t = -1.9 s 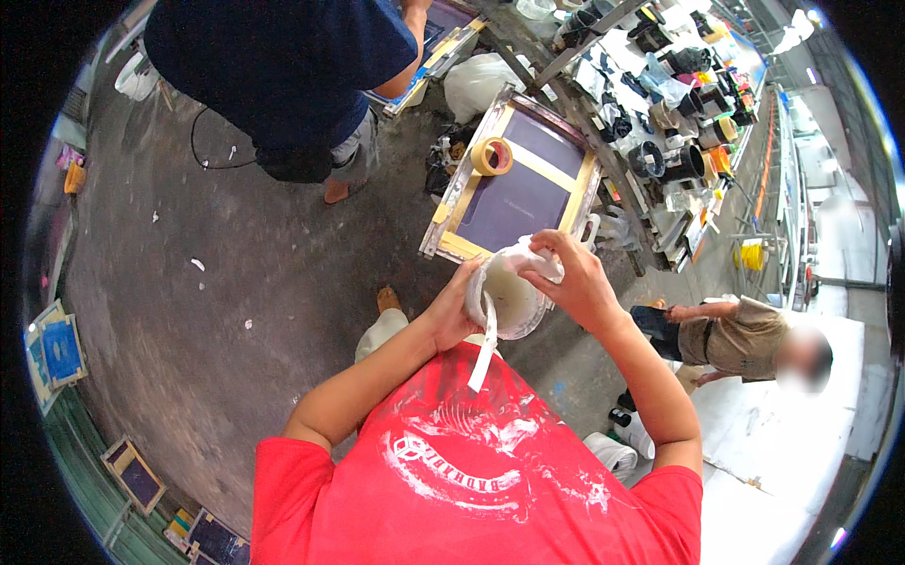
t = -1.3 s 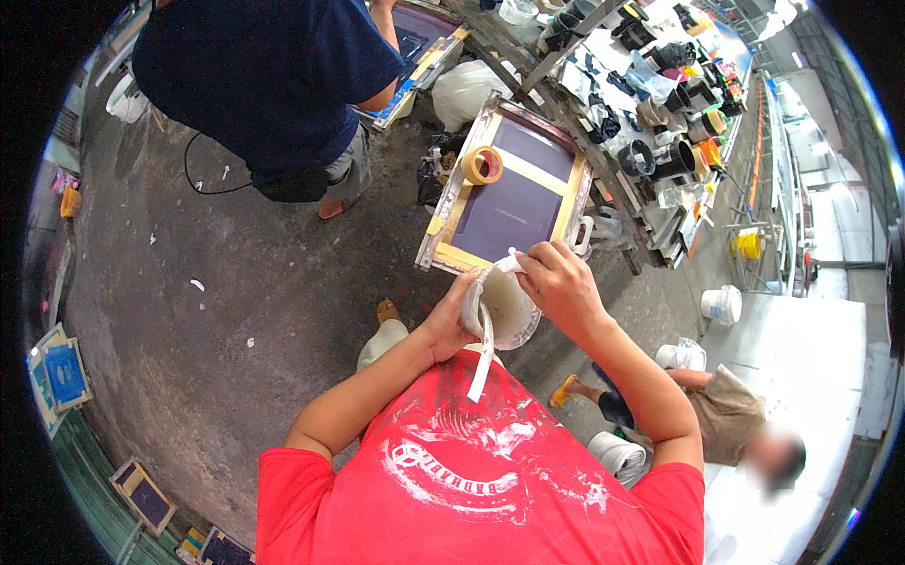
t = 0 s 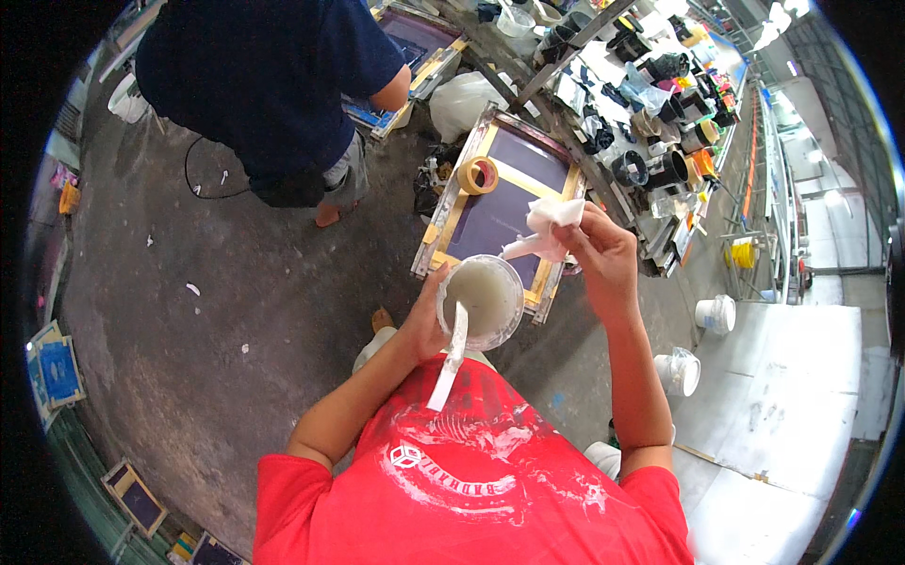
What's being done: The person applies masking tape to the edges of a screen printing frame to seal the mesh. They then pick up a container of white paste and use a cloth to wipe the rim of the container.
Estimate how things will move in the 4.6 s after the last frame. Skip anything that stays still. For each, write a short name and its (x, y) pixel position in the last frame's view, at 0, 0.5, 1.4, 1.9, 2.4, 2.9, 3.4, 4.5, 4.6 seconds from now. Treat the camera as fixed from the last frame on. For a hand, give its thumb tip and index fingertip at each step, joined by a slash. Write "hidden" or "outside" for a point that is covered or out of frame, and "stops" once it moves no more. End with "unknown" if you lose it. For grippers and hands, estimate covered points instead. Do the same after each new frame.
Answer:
clear plastic tub of white paste: (481, 301) (450, 317) (414, 317) (350, 332) (354, 315) (338, 356) (369, 298) (379, 326) (377, 323)
white stirring stick: (452, 357) (403, 368) (385, 374) (321, 389) (327, 370) (335, 413) (333, 350) (347, 382) (346, 379)
white wiping cloth: (547, 229) (494, 245) (425, 251) (442, 234) (415, 270) hidden hidden hidden hidden
left hand: (444, 263)/(485, 271) (425, 274)/(457, 277) (386, 291)/(407, 287) (322, 295)/(378, 281) (329, 285)/(380, 273) (304, 332)/(345, 304) (350, 274)/(396, 264) (338, 284)/(387, 286) (332, 281)/(385, 282)
right hand: (562, 226)/(553, 216) (514, 253)/(502, 241) (426, 272)/(418, 256) (448, 243)/(449, 230) (420, 275)/(420, 264) (426, 176)/(435, 160) (433, 256)/(415, 253) (366, 245)/(368, 240) (360, 242)/(357, 235)

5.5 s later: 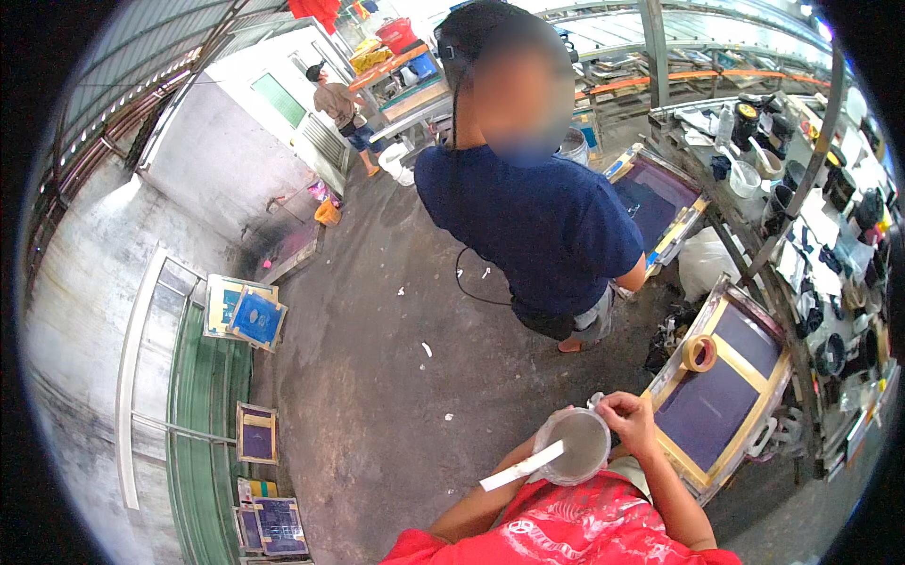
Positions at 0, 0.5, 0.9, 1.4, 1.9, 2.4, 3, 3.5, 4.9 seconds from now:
clear plastic tub of white paste: (573, 445) (539, 441) (515, 459) (532, 456) (583, 420) (620, 452) (673, 482) (696, 493) (701, 539)
white stirring stick: (523, 466) (503, 473) (492, 484) (510, 482) (542, 440) (576, 460) (632, 503) (659, 513) outside
small scrap of plastic film: (597, 403) (590, 360) hidden hidden hidden hidden hidden hidden hidden
left hand: (568, 412)/(601, 434) (526, 415)/(570, 418) (502, 436)/(535, 432) (517, 429)/(552, 427) (571, 400)/(599, 411) (604, 421)/(623, 432) (664, 481)/(673, 479) (692, 484)/(702, 485) (680, 548)/(694, 528)
right hand: (602, 407)/(600, 409) (597, 366)/(597, 360) (656, 324)/(657, 324) (664, 328)/(672, 328) (701, 491)/(709, 486) outside (673, 520)/(675, 514) outside (724, 481)/(726, 477)

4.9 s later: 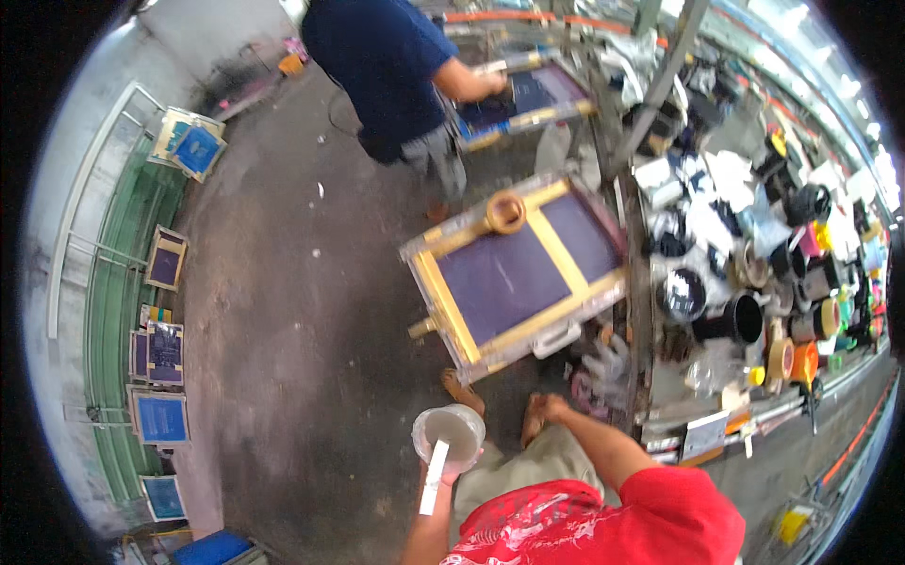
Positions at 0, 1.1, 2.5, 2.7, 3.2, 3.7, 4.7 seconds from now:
clear plastic tub of white paste: (448, 436) hidden (381, 521) (381, 513) (377, 516) (380, 507) (371, 510)
white stirring stick: (434, 476) hidden (380, 553) (376, 543) stops
white wiping cloth: hidden hidden (602, 445) (626, 437) stops
left hand: (419, 432)/(444, 419) (454, 475)/(467, 480) (361, 523)/(379, 508) (359, 518)/(378, 505) (355, 519)/(374, 506) (359, 512)/(376, 497) (352, 515)/(368, 500)
right hand: (533, 406)/(539, 405) (555, 378)/(560, 375) (607, 450)/(620, 445) (634, 436)/(650, 426) (630, 433)/(645, 424) stops

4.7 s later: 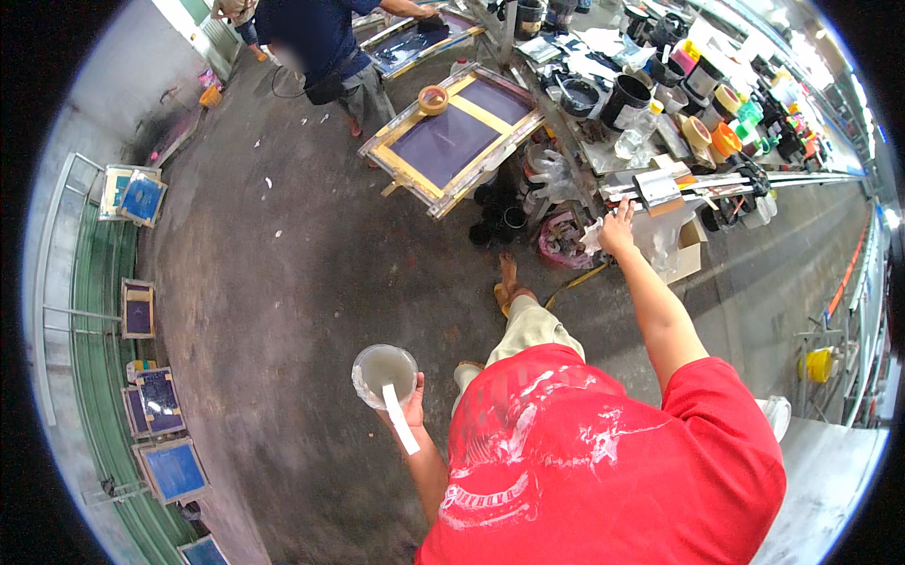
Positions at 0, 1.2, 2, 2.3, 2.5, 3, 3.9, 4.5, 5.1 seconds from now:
clear plastic tub of white paste: (385, 376) (371, 377) (313, 245) (298, 214) (275, 199) (265, 182) (269, 152) (282, 163) (284, 164)
white stirring stick: (399, 418) (383, 421) (286, 287) (260, 243) (239, 213) (239, 181) (240, 150) (269, 197) (261, 194)
white wiping cloth: (593, 236) (553, 279) (369, 216) (345, 169) (315, 151) hidden hidden (334, 111) (300, 103)
left hand: (365, 386)/(378, 365) (346, 389)/(362, 366) (282, 243)/(313, 230) (265, 218)/(290, 204) (250, 188)/(280, 177) (246, 171)/(270, 165) (245, 154)/(269, 139) (258, 167)/(278, 155) (268, 156)/(287, 149)
right hand: (602, 228)/(607, 221) (565, 283)/(571, 284) (378, 210)/(372, 210) (350, 169)/(351, 161) (321, 149)/(322, 141) (208, 123)/(213, 113) (252, 151)/(249, 136) (332, 109)/(342, 99) (306, 89)/(306, 84)

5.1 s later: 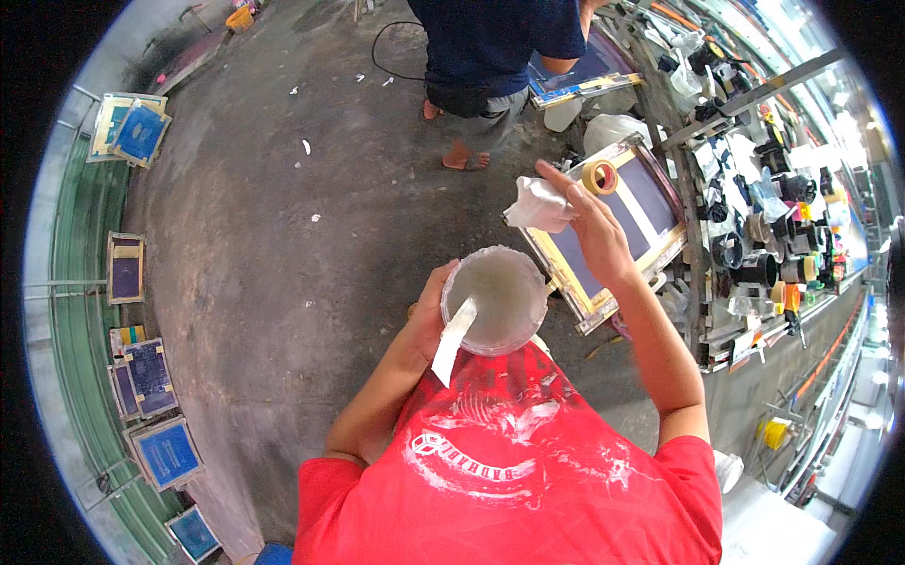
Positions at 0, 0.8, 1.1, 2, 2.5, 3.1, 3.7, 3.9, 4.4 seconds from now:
clear plastic tub of white paste: (493, 299) (501, 312) (502, 311) (488, 302) (488, 300) (495, 304) (475, 290) stops
white wiping cloth: (539, 205) (483, 264) (479, 259) (535, 225) (495, 237) (494, 256) (538, 218) (544, 213) (508, 248)
left hand: (453, 263)/(493, 268) (482, 312)/(477, 269) (487, 320)/(482, 272) (458, 275)/(488, 274) (450, 267)/(487, 270) (456, 265)/(490, 272) (435, 260)/(481, 255) (433, 260)/(481, 255) (448, 272)/(483, 263)
right hand: (564, 196)/(547, 165) (501, 270)/(497, 256) (503, 265)/(499, 253) (546, 218)/(539, 216) (508, 228)/(505, 234) (503, 260)/(503, 249) (548, 205)/(533, 209) (561, 205)/(548, 210) (511, 250)/(513, 252)

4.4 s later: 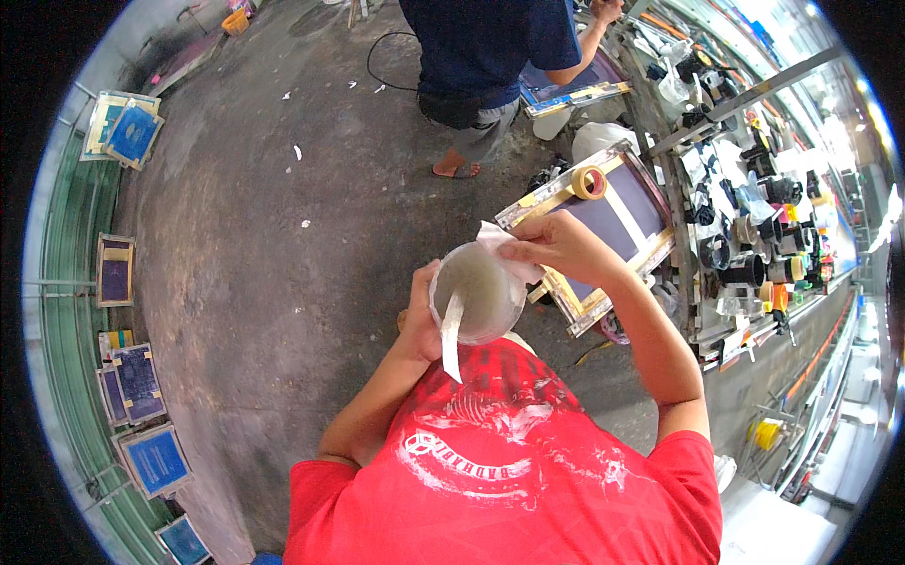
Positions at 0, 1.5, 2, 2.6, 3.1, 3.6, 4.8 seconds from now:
clear plastic tub of white paste: (477, 292) (469, 282) (457, 266) (461, 278) (455, 275) (478, 263) (473, 249)
white stirring stick: (451, 336) (462, 330) (452, 312) (437, 322) (403, 303) (433, 243) (454, 226)
white wiping cloth: (505, 247) (512, 254) (558, 246) (542, 237) (548, 204) (575, 162) (504, 163)
left hand: (446, 270)/(480, 262) (422, 258)/(465, 252) (409, 256)/(441, 246) (417, 266)/(451, 249) (407, 256)/(452, 244) (414, 246)/(463, 233) (419, 246)/(452, 224)
right hand: (508, 249)/(509, 251) (509, 249)/(511, 249) (559, 246)/(554, 247) (561, 225)/(539, 221) (564, 204)/(549, 182) (589, 171)/(581, 138) (521, 211)/(507, 204)

